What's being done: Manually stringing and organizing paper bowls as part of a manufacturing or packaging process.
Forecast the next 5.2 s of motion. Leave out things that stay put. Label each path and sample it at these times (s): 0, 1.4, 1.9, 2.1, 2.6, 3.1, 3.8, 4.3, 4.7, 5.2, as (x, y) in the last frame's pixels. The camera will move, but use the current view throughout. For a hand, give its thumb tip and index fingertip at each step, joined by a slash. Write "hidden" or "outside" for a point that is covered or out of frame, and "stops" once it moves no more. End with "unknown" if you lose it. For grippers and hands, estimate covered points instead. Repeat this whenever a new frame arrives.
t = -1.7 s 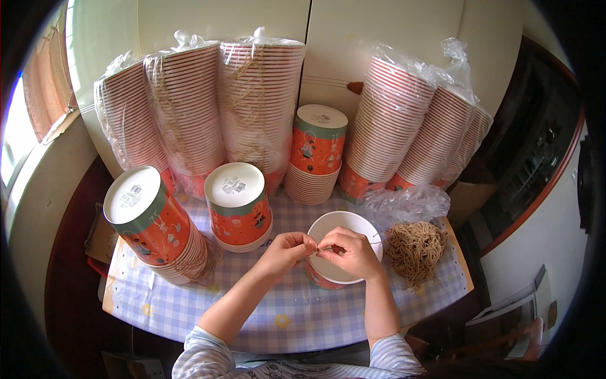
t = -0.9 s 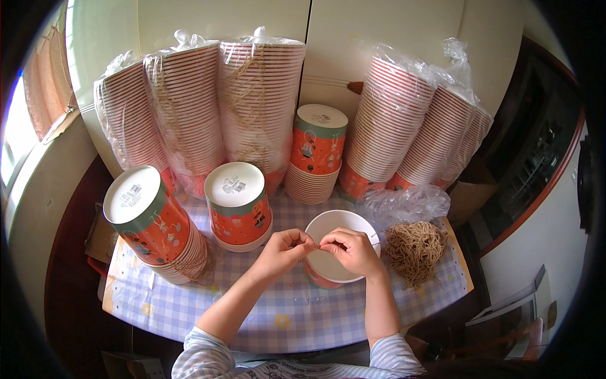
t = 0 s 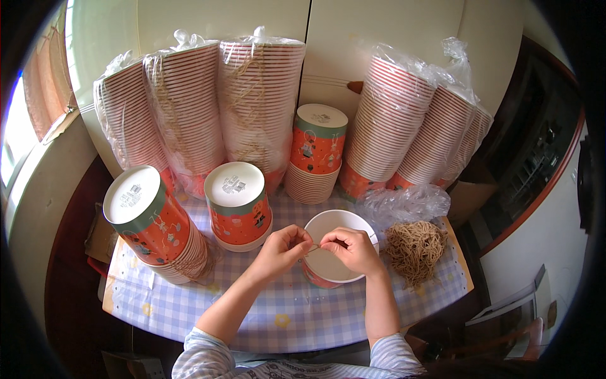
left hand: (311, 242)/(310, 244) (313, 244)/(313, 244) (314, 245)/(313, 245) (313, 247)/(312, 244) (319, 250)/(315, 244) (319, 253)/(315, 251) (314, 246)/(313, 243) stops

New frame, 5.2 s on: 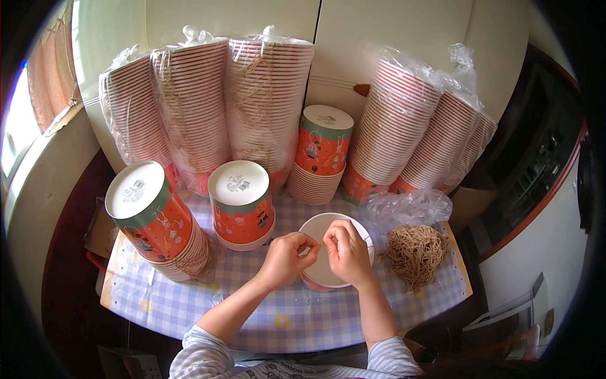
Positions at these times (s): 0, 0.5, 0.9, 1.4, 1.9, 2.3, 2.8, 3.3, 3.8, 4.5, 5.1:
orange paper bowl with string handle: (334, 251) (334, 251) (336, 253) (336, 253) (332, 253) (338, 251) (329, 236) (328, 229) (331, 230) (325, 230) (327, 226)
piece of tan twine: (323, 245) (324, 244) (324, 245) (321, 248) (326, 248) (311, 281) (310, 276) (313, 267) (311, 268) (310, 269) (324, 261)
left hand: (316, 251)/(313, 246) (317, 250)/(314, 246) (316, 252)/(315, 248) (315, 254)/(314, 247) (311, 256)/(310, 252) (296, 275)/(294, 270) (301, 283)/(299, 278) (309, 273)/(312, 265) (309, 272)/(311, 270) (297, 254)/(299, 253) (320, 263)/(323, 263)
right hand: (325, 239)/(330, 235) (325, 240)/(327, 239) (327, 240)/(329, 239) (320, 248)/(324, 245) (337, 242)/(340, 244) (322, 291)/(324, 281) (320, 283)/(320, 278) (319, 274)/(319, 271) (321, 274)/(318, 273) (327, 276)/(326, 274) (326, 273)/(329, 275)

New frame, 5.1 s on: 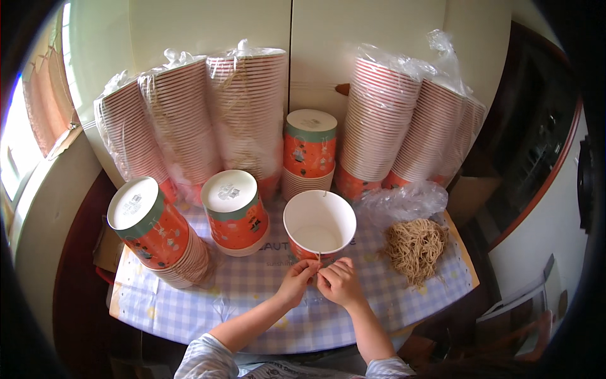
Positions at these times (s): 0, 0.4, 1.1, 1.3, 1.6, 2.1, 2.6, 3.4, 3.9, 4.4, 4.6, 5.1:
orange paper bowl with string handle: (319, 226) (320, 226) (320, 226) (320, 226) (320, 227) (320, 226) (323, 226) (325, 233) (253, 296) (134, 216) (135, 208) (138, 204)
left hand: (315, 263)/(319, 263) (316, 270)/(316, 267) (313, 267)/(311, 266) (314, 269)/(312, 268) (313, 267)/(311, 267) (310, 254)/(307, 255) (305, 249)/(301, 248) (268, 262)/(264, 250) (198, 282)/(202, 275) (88, 203)/(99, 202) (86, 198)/(97, 185) (135, 236)/(104, 190)
right hand: (321, 272)/(324, 274) (318, 274)/(324, 277) (317, 275)/(321, 275) (316, 276)/(320, 276) (316, 279)/(318, 279) (313, 283)/(314, 283) (311, 285)/(313, 284) (337, 251)/(339, 246) (283, 253)/(281, 249) (156, 215)/(158, 164) (145, 163)/(156, 145) (149, 158)/(155, 153)

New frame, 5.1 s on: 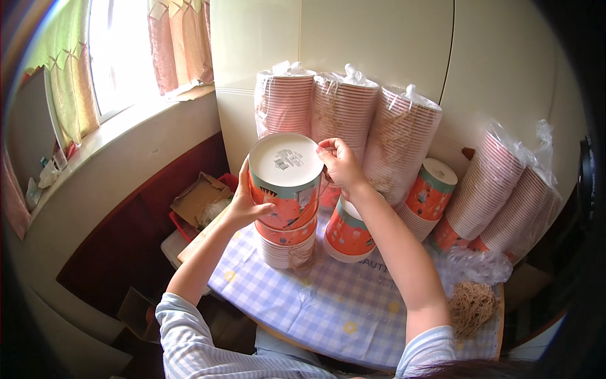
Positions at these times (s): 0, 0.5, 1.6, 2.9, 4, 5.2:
orange paper bowl with string handle: (285, 182) (283, 195) stops
orange paper bowl with green band: (352, 227) (352, 227) (352, 227) (386, 242) (425, 260) (405, 247)
short stack of orange paper bowls: hidden hidden hidden (344, 241) (342, 239) (325, 249)
left hand: (274, 207)/(250, 155) (279, 215)/(251, 170) (276, 216)/(249, 177) (349, 259)/(351, 248) (339, 253)/(338, 248) (323, 242)/(332, 236)
right hand: (314, 149)/(317, 147) (306, 174)/(312, 165) (312, 208)/(326, 176) (405, 267)/(411, 268) (444, 285)/(446, 282) (376, 265)/(383, 258)

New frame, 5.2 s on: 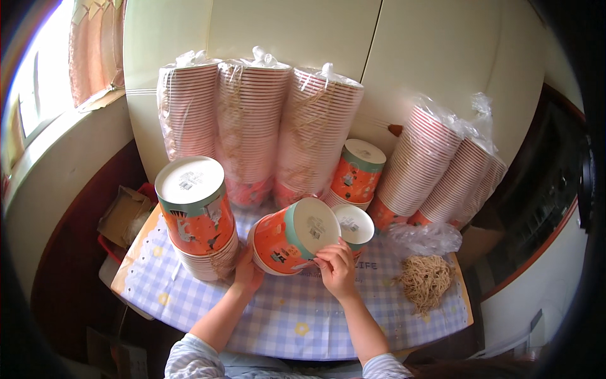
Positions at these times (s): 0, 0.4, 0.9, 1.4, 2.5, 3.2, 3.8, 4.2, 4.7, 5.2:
orange paper bowl with green band: (296, 237) (323, 228) (408, 232) (385, 240) (384, 251) stops
orange paper bowl with green band: hidden (267, 244) (280, 238) (286, 236) (310, 225) (388, 206) stops
orange paper bowl with green band: hidden hidden hidden hidden (269, 259) (298, 247) (299, 248) (305, 236) (389, 134) (380, 142)
short stack of orange paper bowls: (255, 251) (253, 251) (276, 275) (274, 274) (261, 271) (277, 285) (266, 280) (263, 273) (266, 279) (265, 280)
right hand: (312, 262)/(318, 253) (365, 248)/(370, 251) (423, 248)/(427, 248) (388, 244)/(391, 244) (357, 240)/(364, 235) (400, 208)/(406, 198) (307, 272)/(315, 263) (321, 262)/(329, 257) (420, 127)/(425, 125) (389, 134)/(395, 114)

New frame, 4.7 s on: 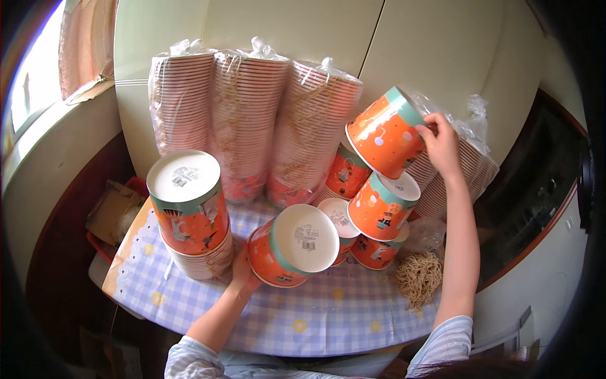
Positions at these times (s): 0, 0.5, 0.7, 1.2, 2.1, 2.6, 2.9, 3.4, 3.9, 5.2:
orange paper bowl with green band: (386, 132) (376, 138) stops
orange paper bowl with green band: (294, 244) (293, 245) (290, 246) (298, 245) (429, 261) (369, 295) (352, 292) (330, 298) (329, 301) (332, 305)
short stack of orange paper bowls: (260, 277) (260, 277) (256, 280) (258, 271) (281, 218) (271, 221) stops
left hand: (245, 240)/(264, 233) (246, 240)/(265, 232) (244, 240)/(263, 233) (249, 240)/(266, 235) (239, 238)/(252, 226) (247, 244)/(249, 234) (257, 253)/(249, 237) (281, 263)/(281, 252) (332, 269)/(336, 263) (334, 287)/(351, 279)
right hand: (419, 126)/(424, 125) (387, 132)/(393, 112) (328, 211)/(338, 185) (311, 271)/(325, 267) (465, 295)/(461, 285) (421, 303)/(412, 289) (393, 308)/(384, 298) (373, 311)/(362, 305) (359, 306)/(355, 304) (352, 280)/(345, 278)

